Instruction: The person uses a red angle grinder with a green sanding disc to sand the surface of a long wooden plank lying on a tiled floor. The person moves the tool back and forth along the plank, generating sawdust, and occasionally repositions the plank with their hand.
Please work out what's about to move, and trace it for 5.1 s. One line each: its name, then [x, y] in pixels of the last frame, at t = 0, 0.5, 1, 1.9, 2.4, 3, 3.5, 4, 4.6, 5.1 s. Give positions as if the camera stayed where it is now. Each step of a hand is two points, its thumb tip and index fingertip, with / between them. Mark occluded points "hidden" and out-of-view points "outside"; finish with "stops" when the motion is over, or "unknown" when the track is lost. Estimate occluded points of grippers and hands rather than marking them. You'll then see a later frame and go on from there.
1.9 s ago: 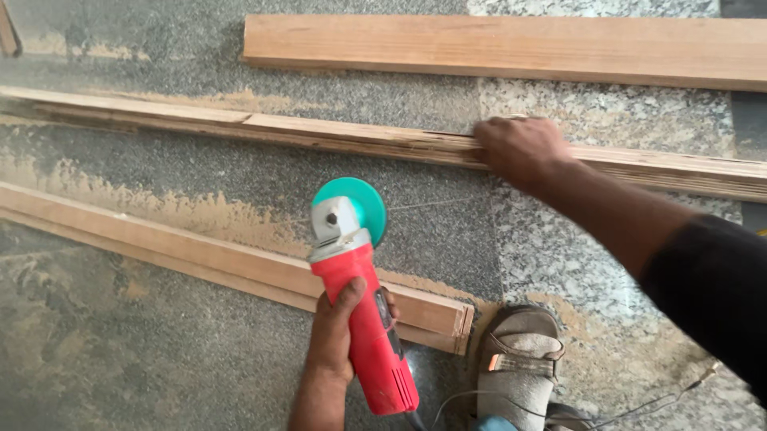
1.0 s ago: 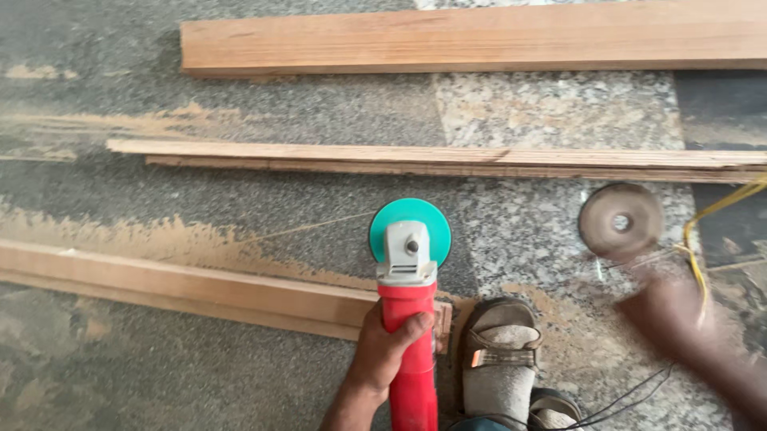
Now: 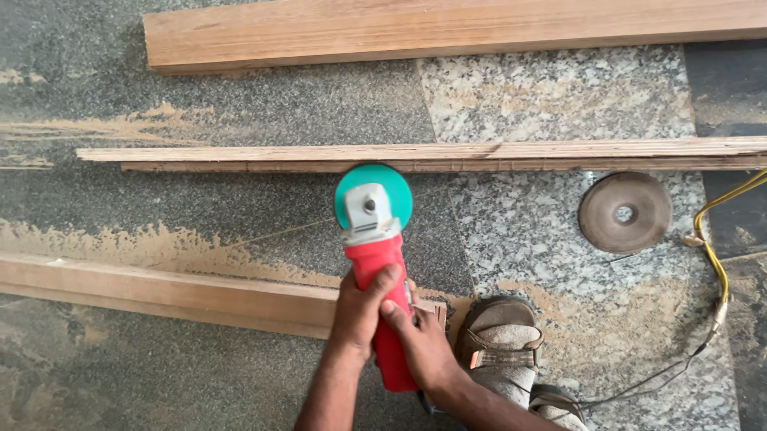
red angle grinder with green disc: [379, 271] [321, 268] [360, 271] [343, 270] [390, 272] [416, 277] [389, 273] [361, 268] [335, 267] [379, 271]
left hand: [392, 270]/[396, 263] [323, 258]/[335, 255] [369, 265]/[379, 263] [349, 261]/[361, 260] [403, 268]/[404, 261] [437, 273]/[435, 268] [406, 270]/[408, 263] [373, 264]/[379, 258] [343, 257]/[353, 254] [392, 267]/[393, 261]
right hand: [390, 304]/[382, 315] [328, 297]/[344, 309] [368, 303]/[371, 304] [352, 300]/[355, 314] [399, 301]/[391, 317] [430, 310]/[411, 332] [401, 304]/[391, 327] [372, 299]/[371, 309] [348, 295]/[351, 307] [387, 304]/[374, 318]

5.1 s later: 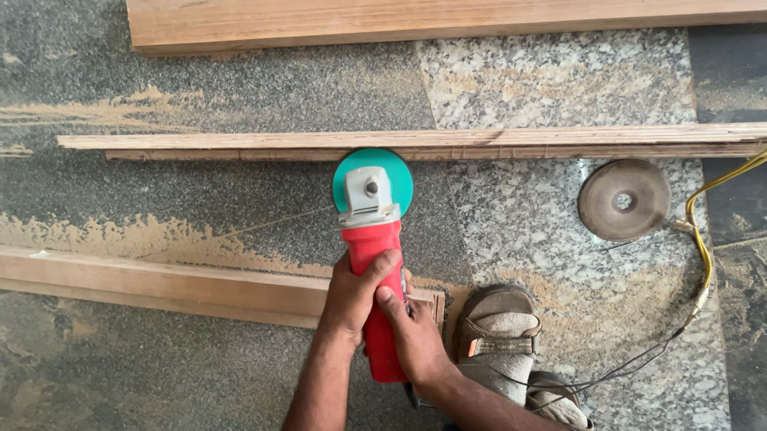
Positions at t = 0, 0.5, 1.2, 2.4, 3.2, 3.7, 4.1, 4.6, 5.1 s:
red angle grinder with green disc: [376, 259] [367, 258] [357, 260] [429, 265] [399, 259] [372, 258] [408, 263] [400, 262] [382, 260]
left hand: [389, 254]/[391, 248] [380, 256]/[381, 249] [368, 252]/[375, 250] [451, 261]/[447, 256] [416, 253]/[417, 251] [387, 250]/[389, 247] [426, 261]/[422, 254] [417, 260]/[415, 257] [395, 255]/[399, 250]
right hand: [384, 291]/[371, 306] [374, 290]/[365, 294] [368, 290]/[369, 292] [441, 295]/[419, 319] [414, 291]/[399, 311] [389, 288]/[384, 305] [416, 296]/[401, 318] [409, 297]/[396, 320] [394, 289]/[387, 305]

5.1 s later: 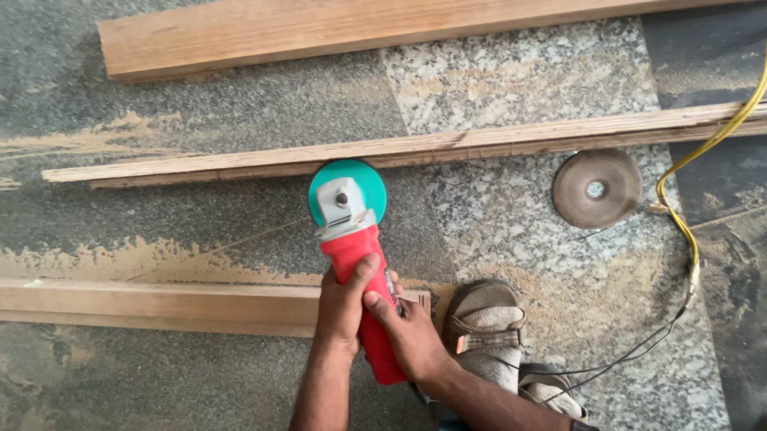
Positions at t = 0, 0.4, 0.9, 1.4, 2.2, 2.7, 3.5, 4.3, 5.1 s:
red angle grinder with green disc: [360, 265] [412, 267] [432, 270] [455, 266] [540, 286] [560, 272] [525, 269] [523, 272] [535, 274]
left hand: [371, 259]/[376, 254] [431, 263]/[430, 261] [455, 265]/[452, 262] [480, 261]/[474, 257] [573, 300]/[566, 275] [596, 279]/[586, 261] [551, 276]/[551, 253] [554, 278]/[548, 267] [566, 282]/[556, 264]
right hand: [373, 293]/[369, 310] [425, 300]/[410, 324] [447, 303]/[429, 323] [468, 300]/[447, 326] [550, 326]/[517, 341] [569, 306]/[529, 326] [536, 305]/[509, 317] [540, 307]/[516, 320] [550, 309]/[522, 320]

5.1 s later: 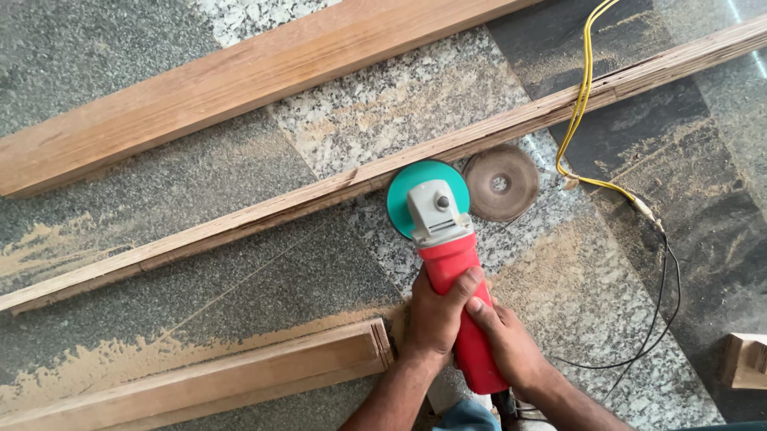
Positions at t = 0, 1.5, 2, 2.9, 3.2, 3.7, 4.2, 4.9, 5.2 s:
red angle grinder with green disc: [452, 271] [448, 271] [479, 262] [446, 269] [405, 277] [394, 286] [381, 290] [305, 306] [348, 297]
left hand: [474, 271]/[465, 256] [473, 270]/[472, 264] [503, 264]/[493, 251] [467, 267]/[459, 254] [424, 276]/[422, 270] [411, 283]/[413, 280] [395, 289]/[401, 283] [312, 304]/[320, 283] [362, 296]/[370, 290]
right hand: [475, 298]/[457, 316] [478, 296]/[458, 316] [498, 288]/[476, 311] [470, 298]/[449, 322] [429, 306]/[417, 326] [419, 313]/[410, 333] [405, 316]/[398, 327] [330, 332]/[345, 327] [368, 327]/[366, 338]

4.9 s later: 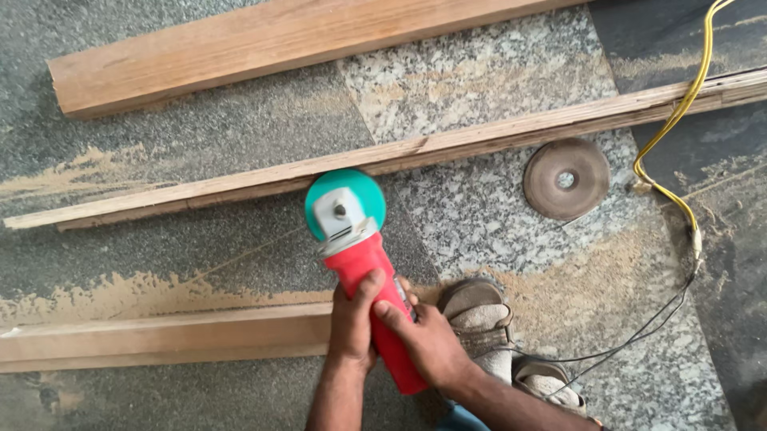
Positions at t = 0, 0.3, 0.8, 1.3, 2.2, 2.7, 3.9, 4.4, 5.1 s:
red angle grinder with green disc: [362, 274] [405, 274] [410, 274] [338, 278] [423, 275] [443, 273] [443, 275] [482, 269] [467, 272]
left hand: [374, 274]/[380, 254] [424, 276]/[428, 271] [426, 277]/[431, 272] [345, 277]/[356, 265] [440, 278]/[444, 273] [463, 277]/[466, 272] [465, 272]/[468, 269] [510, 273]/[507, 265] [488, 272]/[481, 259]
right hand: [382, 304]/[393, 302] [420, 307]/[412, 317] [425, 308]/[415, 307] [356, 313]/[372, 305] [436, 309]/[425, 315] [459, 307]/[444, 319] [463, 307]/[451, 313] [499, 303]/[475, 322] [482, 305]/[459, 323]

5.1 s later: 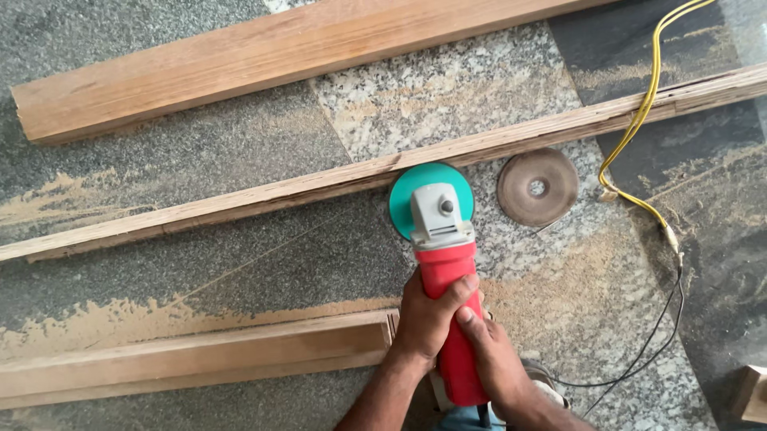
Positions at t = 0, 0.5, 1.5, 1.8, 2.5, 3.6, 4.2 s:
red angle grinder with green disc: [448, 278] [473, 276] [364, 290] [404, 285] [283, 299] [274, 306] [280, 302]
left hand: [468, 278]/[461, 264] [496, 281]/[491, 268] [375, 287]/[382, 280] [418, 286]/[420, 275] [285, 293]/[303, 283] [273, 303]/[296, 293] [281, 301]/[302, 293]
right hand: [464, 310]/[443, 329] [487, 309]/[466, 319] [385, 317]/[379, 333] [421, 313]/[404, 334] [298, 325]/[316, 321] [286, 333]/[303, 332] [298, 332]/[307, 338]

